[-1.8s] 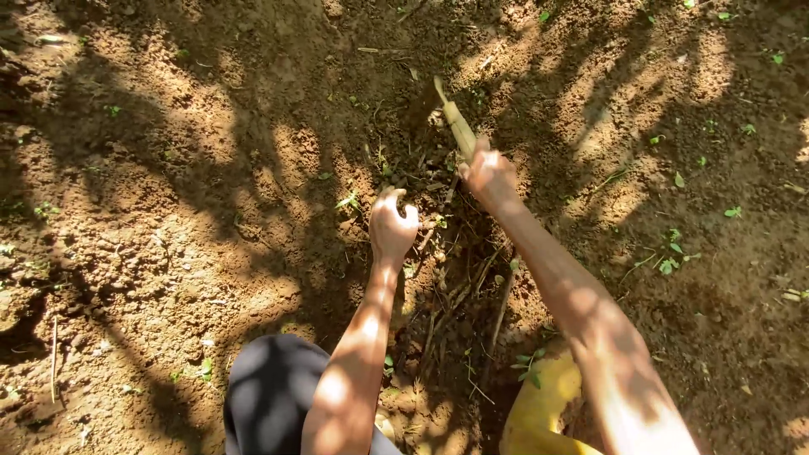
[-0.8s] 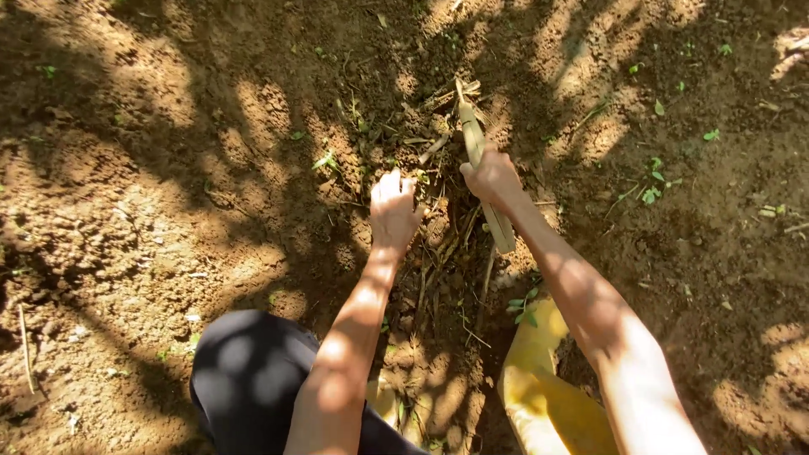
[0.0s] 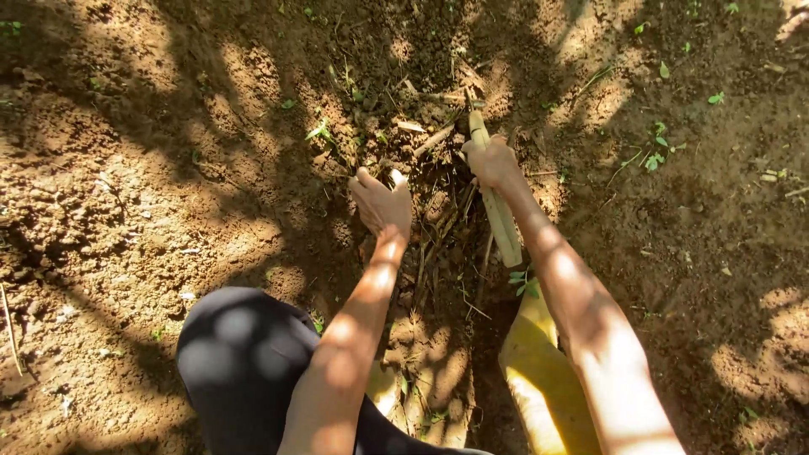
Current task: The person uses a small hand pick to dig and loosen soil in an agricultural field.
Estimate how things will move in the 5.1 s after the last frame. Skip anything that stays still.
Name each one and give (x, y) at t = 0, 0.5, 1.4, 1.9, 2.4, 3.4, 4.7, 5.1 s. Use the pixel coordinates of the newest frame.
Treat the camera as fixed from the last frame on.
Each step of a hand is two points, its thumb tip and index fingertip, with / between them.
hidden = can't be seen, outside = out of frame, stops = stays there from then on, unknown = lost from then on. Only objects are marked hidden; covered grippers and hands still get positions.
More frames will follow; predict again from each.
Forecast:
small hand pick with wooden handle: (488, 171) (471, 195) (445, 228) (450, 227) (443, 240) (435, 227) (644, 278) hidden
clump of soil, weeds and twigs: (407, 142) (412, 139) (402, 144) (406, 149) (413, 151) (405, 110) outside hidden
left hand: (397, 182)/(365, 173) (394, 151)/(396, 167) (385, 123)/(358, 121) (392, 158)/(361, 150) (415, 166)/(385, 177) (396, 121)/(364, 119) outside unknown
right hand: (464, 146)/(480, 152) (444, 157)/(461, 167) (434, 189)/(448, 199) (441, 190)/(455, 202) (426, 203)/(446, 207) (447, 192)/(435, 195) (578, 171)/(623, 228) unknown

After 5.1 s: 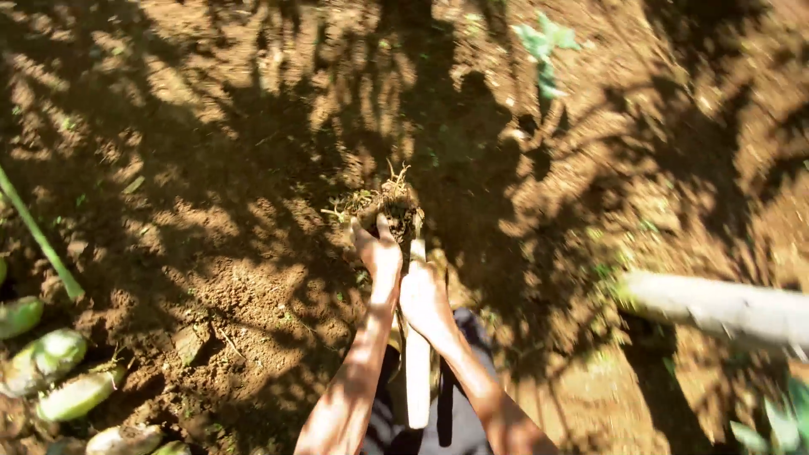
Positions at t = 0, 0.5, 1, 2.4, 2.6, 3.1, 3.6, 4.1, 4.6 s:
small hand pick with wooden handle: (417, 316) outside outside outside outside outside outside outside outside
clump of soil, weeds and twigs: (384, 206) (565, 324) outside outside outside outside outside outside outside
left hand: (377, 214)/(352, 219) (568, 339)/(525, 311) outside outside outside outside outside outside outside
right hand: (411, 285)/(417, 288) (553, 425)/(550, 427) outside outside outside outside outside outside outside

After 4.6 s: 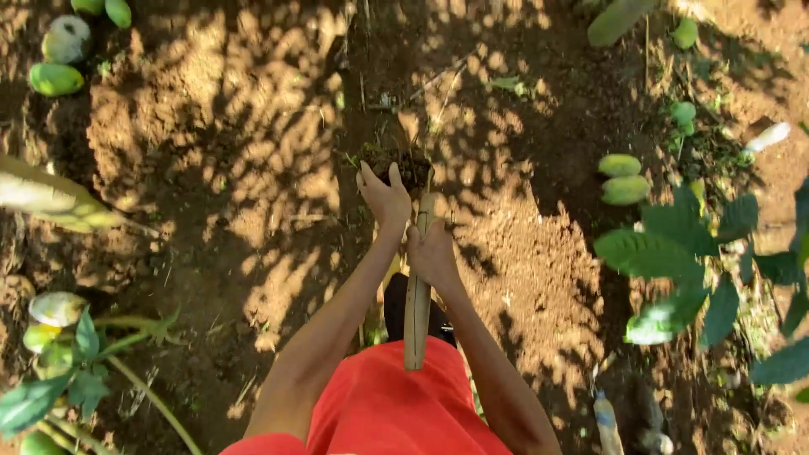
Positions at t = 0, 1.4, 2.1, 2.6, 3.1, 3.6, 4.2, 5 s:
small hand pick with wooden handle: (420, 268) outside outside outside outside outside outside outside
clump of soil, weeds and twigs: (396, 167) outside outside outside outside outside outside hidden
left hand: (391, 160)/(362, 160) outside outside outside outside outside outside outside
right hand: (406, 226)/(418, 232) outside outside outside outside outside outside outside

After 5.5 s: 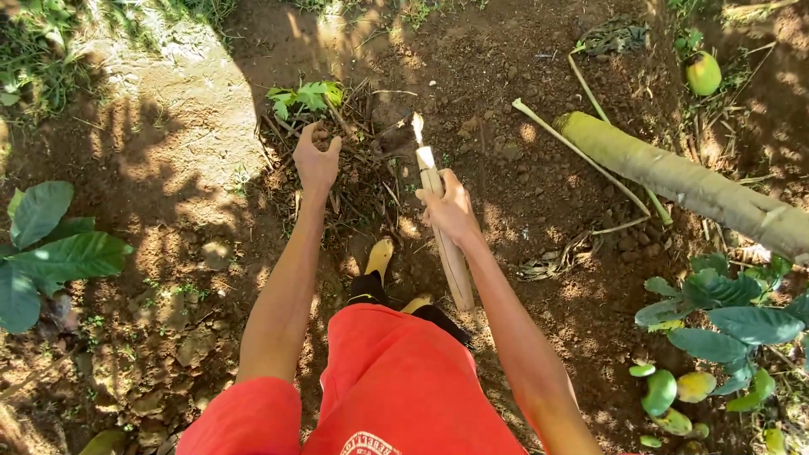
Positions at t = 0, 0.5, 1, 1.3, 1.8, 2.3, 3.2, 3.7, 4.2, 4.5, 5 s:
small hand pick with wooden handle: (440, 215) (437, 213) (431, 204) (458, 223) (508, 355) outside outside outside outside outside outside
left hand: (340, 139)/(325, 124) (350, 154)/(335, 140) (329, 153)/(309, 134) (309, 168)/(291, 134) (419, 217)/(405, 190) (546, 384)/(544, 354) outside outside outside outside outside
right hand: (420, 199)/(427, 188) (416, 199)/(424, 186) (411, 193)/(420, 175) (442, 204)/(448, 194) (513, 342)/(509, 343) outside outside outside outside outside outside

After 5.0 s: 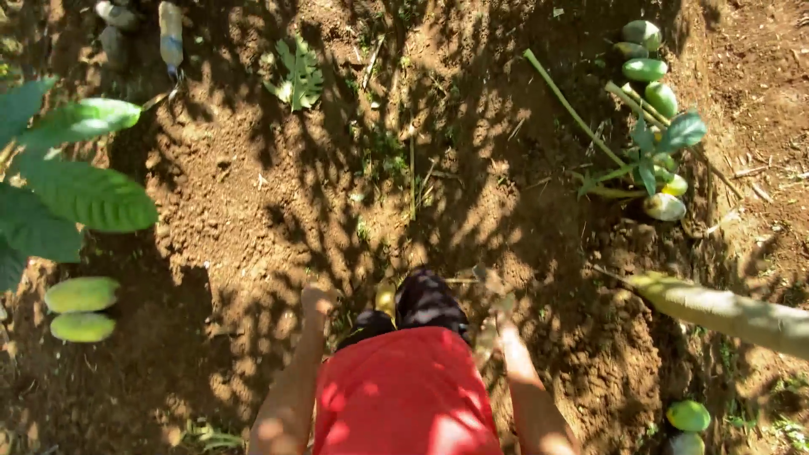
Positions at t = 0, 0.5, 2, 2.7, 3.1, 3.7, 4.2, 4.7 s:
small hand pick with wooden handle: (490, 322) (506, 179) outside outside outside outside outside outside
left hand: (337, 288)/(317, 273) (342, 100)/(363, 103) outside outside outside outside outside outside
right hand: (483, 305)/(482, 314) (487, 164)/(483, 172) outside outside outside outside outside outside

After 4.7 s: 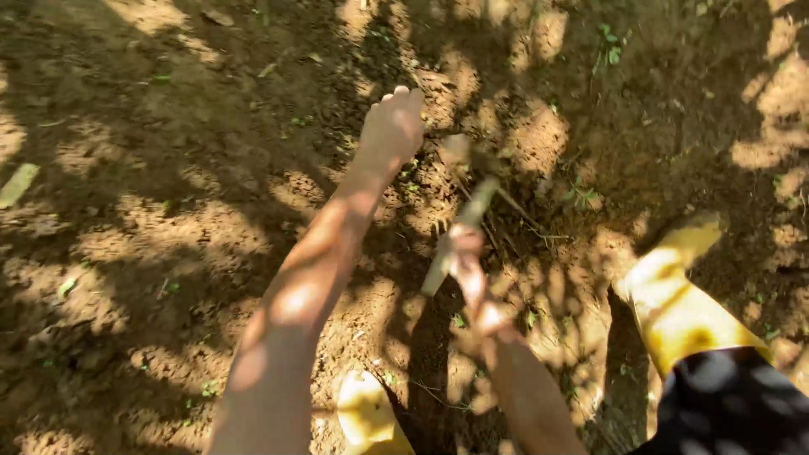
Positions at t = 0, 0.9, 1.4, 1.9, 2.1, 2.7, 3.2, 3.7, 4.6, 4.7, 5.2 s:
small hand pick with wooden handle: (463, 227) (467, 285) (472, 269) (523, 244) (475, 247) (502, 212) (470, 226) (510, 164) (501, 118) (469, 131) (493, 232)
left hand: (420, 113)/(425, 97) (452, 164)/(459, 153) (426, 161)/(431, 154) (428, 165)/(441, 151) (423, 159)/(424, 152) (428, 151)/(427, 135) (397, 160)/(394, 151) (388, 173)/(395, 153) (385, 175)/(390, 157) (383, 182)/(385, 169) (377, 173)/(388, 152)
right hand: (459, 225)/(457, 221) (458, 273)/(459, 279) (458, 265)/(461, 267) (500, 252)/(504, 250) (471, 245)/(474, 246) (486, 220)/(495, 216) (451, 224)/(453, 229) (505, 178)/(501, 184) (490, 135)/(503, 137) (464, 151)/(480, 146) (502, 224)/(492, 224)

